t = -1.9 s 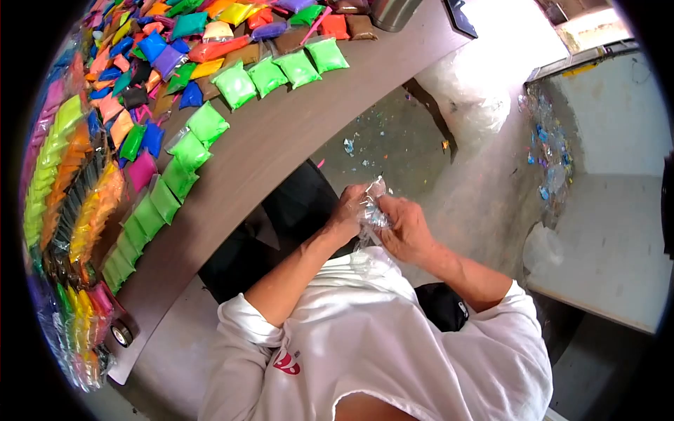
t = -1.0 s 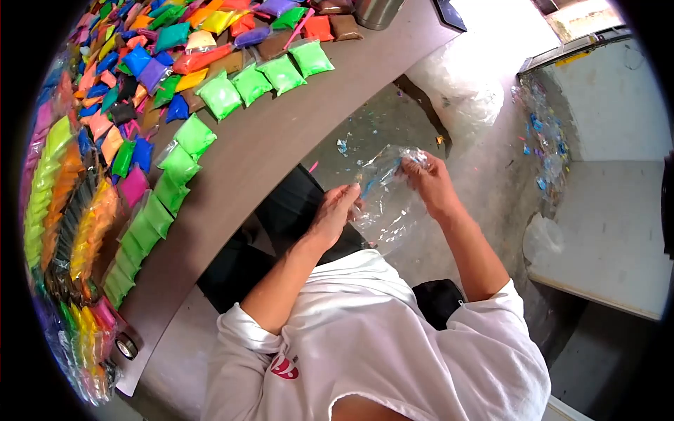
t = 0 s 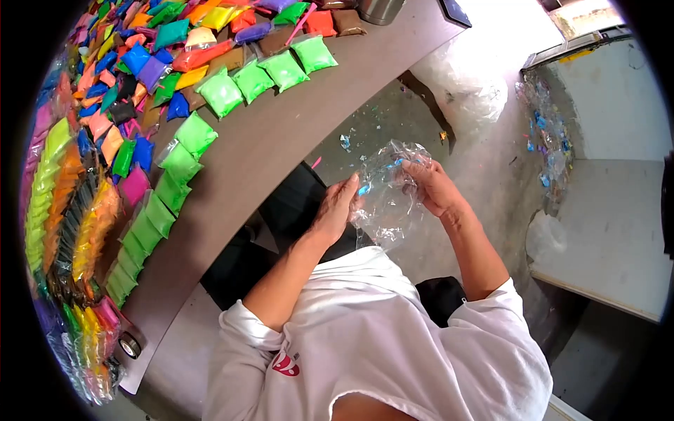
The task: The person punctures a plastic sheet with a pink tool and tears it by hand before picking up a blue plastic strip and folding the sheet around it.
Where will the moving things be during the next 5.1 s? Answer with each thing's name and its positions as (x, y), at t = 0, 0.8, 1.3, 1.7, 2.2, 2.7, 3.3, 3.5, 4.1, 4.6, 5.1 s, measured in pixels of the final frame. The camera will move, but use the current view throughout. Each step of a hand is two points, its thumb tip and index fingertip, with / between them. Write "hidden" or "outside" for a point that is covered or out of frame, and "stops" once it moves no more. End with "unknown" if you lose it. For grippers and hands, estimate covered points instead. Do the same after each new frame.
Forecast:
clear plastic sheet: (390, 195) (385, 194) (364, 211) (381, 184) (398, 183) (410, 187) (429, 142) (427, 148) (402, 165) (400, 156) (404, 142)
left hand: (354, 175)/(357, 194) (353, 171)/(359, 194) (364, 181)/(364, 196) (363, 179)/(365, 192) (360, 176)/(356, 194) (374, 197)/(364, 204) (385, 204)/(373, 207) (384, 187)/(375, 205) (372, 178)/(370, 201) (378, 184)/(373, 213) (365, 184)/(361, 208)
right hand: (404, 163)/(399, 165) (401, 164)/(398, 169) (380, 204)/(377, 195) (383, 179)/(383, 170) (424, 146)/(423, 151) (434, 147)/(440, 144) (424, 158)/(422, 165) (428, 163)/(428, 164) (389, 191)/(389, 199) (420, 170)/(418, 174) (472, 143)/(465, 142)

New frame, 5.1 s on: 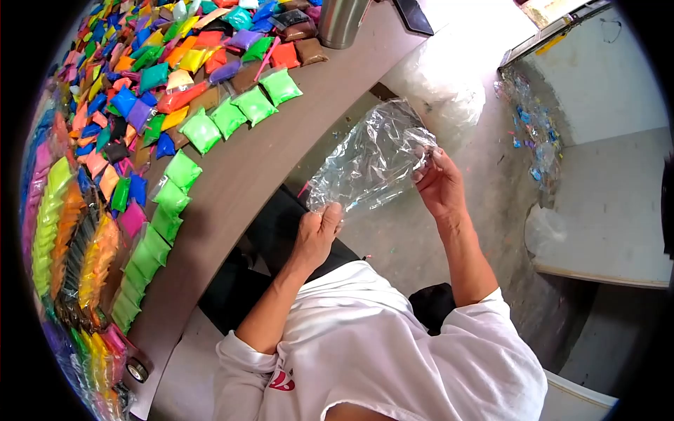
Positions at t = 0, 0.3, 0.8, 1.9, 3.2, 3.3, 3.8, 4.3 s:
clear plastic sheet: (371, 158) (366, 155) (245, 171) (240, 170) (237, 154) (236, 154) (234, 159) (227, 159)
thin pink tool: (266, 59) (266, 59) (266, 59) hidden (257, 185) (257, 180) (262, 174) (258, 223)
left hand: (338, 203)/(338, 225) (322, 209)/(324, 236) (218, 224)/(233, 238) (215, 215)/(231, 238) (223, 210)/(230, 229) (221, 210)/(229, 230) (222, 217)/(224, 229) (226, 219)/(226, 224)
right hand: (438, 149)/(431, 149) (447, 144)/(436, 137) (346, 115)/(343, 117) (273, 10)/(280, 3) (228, 194)/(227, 187) (231, 194)/(230, 188) (234, 190)/(237, 183) (237, 212)/(246, 211)

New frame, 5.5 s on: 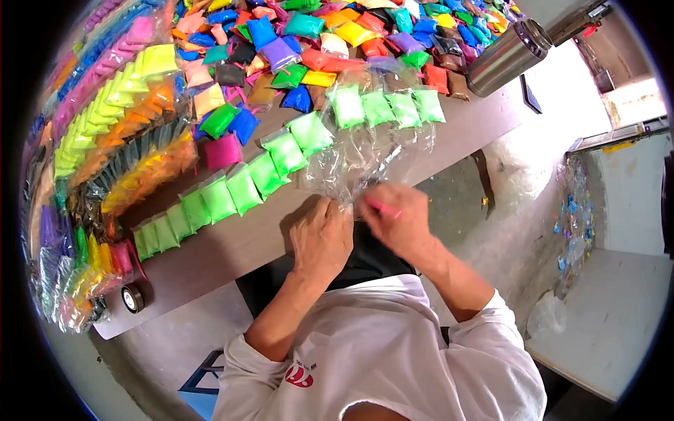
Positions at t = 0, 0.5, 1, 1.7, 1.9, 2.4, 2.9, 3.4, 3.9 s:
clear plastic sheet: (369, 142) (369, 143) (369, 142) (366, 143) (364, 144) (367, 145) (358, 141) (359, 143) (352, 149)
thin pink tool: (383, 208) (386, 207) (386, 203) (382, 210) (378, 204) (386, 199) (378, 224) (378, 220) (381, 213)
left hand: (347, 207)/(339, 206) (347, 207)/(338, 210) (348, 206)/(339, 206) (348, 205)/(339, 209) (348, 205)/(337, 212) (345, 203)/(337, 212) (343, 206)/(338, 213) (346, 208)/(338, 217) (343, 209)/(335, 220)
right hand: (360, 201)/(368, 199) (364, 195)/(372, 193) (368, 186)/(379, 185) (363, 200)/(370, 198) (362, 199)/(370, 196) (373, 193)/(378, 191) (355, 203)/(365, 204) (356, 201)/(365, 200) (366, 190)/(372, 188)

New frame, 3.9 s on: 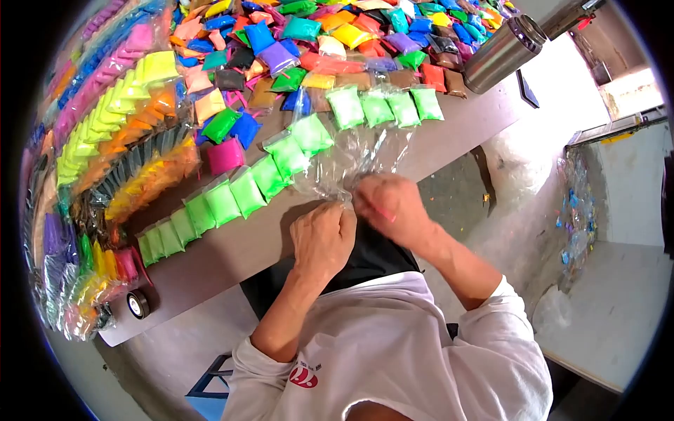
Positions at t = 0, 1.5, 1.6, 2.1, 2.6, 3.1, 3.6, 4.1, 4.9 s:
clear plastic sheet: (353, 149) (379, 144) (381, 143) (368, 144) stops
thin pink tool: (383, 212) (387, 218) (387, 217) (410, 185) (409, 168) (404, 183) (408, 180) (412, 173) (408, 183)
left hand: (346, 209)/(338, 220) (351, 195)/(338, 205) (348, 192)/(336, 201) (342, 202)/(337, 211) (343, 204)/(336, 214) stops
right hand: (368, 189)/(374, 187) (371, 201)/(373, 192) (373, 201)/(374, 193) (398, 165)/(401, 161) (394, 161)/(402, 158) (388, 172)/(394, 169) (390, 175)/(395, 173) (397, 164)/(403, 162) (389, 169)/(392, 164)

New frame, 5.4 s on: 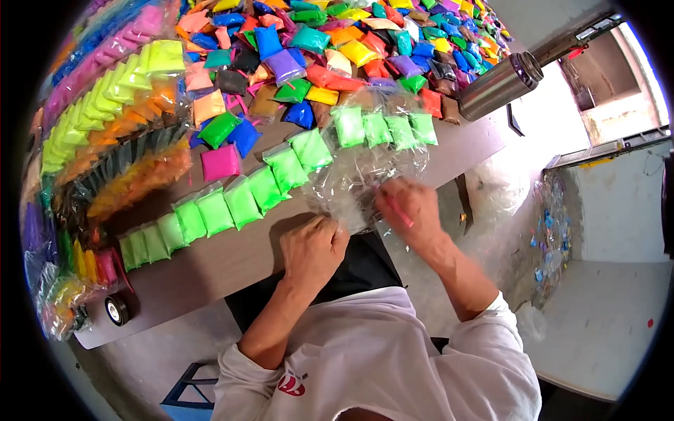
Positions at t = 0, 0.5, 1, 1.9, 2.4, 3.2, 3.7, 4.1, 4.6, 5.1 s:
clear plastic sheet: (364, 167) (365, 167) (370, 172) (356, 174) (355, 172) (355, 177) stops
thin pink tool: (397, 208) (398, 209) (391, 218) (409, 197) (380, 221) (401, 204) (415, 203) (417, 194) (418, 203) (411, 200)
left hand: (340, 225)/(330, 236) (338, 222)/(326, 235) (339, 215)/(317, 220) (332, 224)/(322, 231) (334, 221)/(322, 233) (332, 227)/(322, 238) stops
right hand: (382, 194)/(390, 194) (383, 195)/(390, 198) (378, 207)/(385, 208) (393, 182)/(400, 179) (369, 198)/(377, 199) (382, 187)/(390, 190) (399, 185)/(405, 190) (403, 178)/(411, 185) (404, 186)/(411, 187) (394, 185)/(399, 182)

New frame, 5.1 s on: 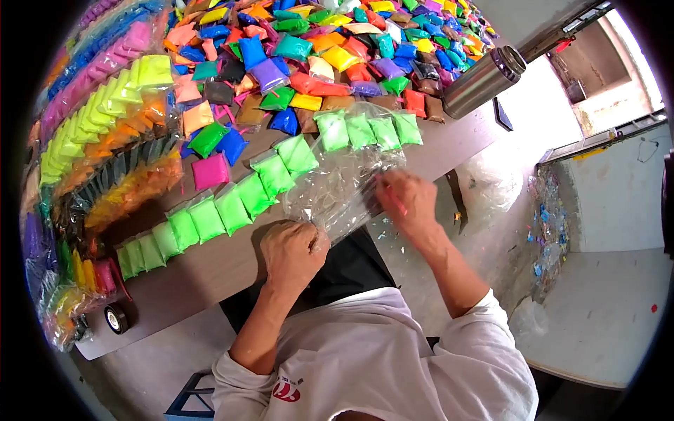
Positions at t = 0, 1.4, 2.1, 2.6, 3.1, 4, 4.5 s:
thin pink tool: (397, 200) (403, 197) (374, 217) (399, 193) (384, 224) (399, 201) (413, 184)
right hand: (380, 185)/(384, 182) (387, 181)/(395, 183) (354, 205)/(361, 204) (385, 182)/(391, 185) (360, 203)/(371, 208) (386, 184)/(391, 186) (396, 177)/(402, 178)

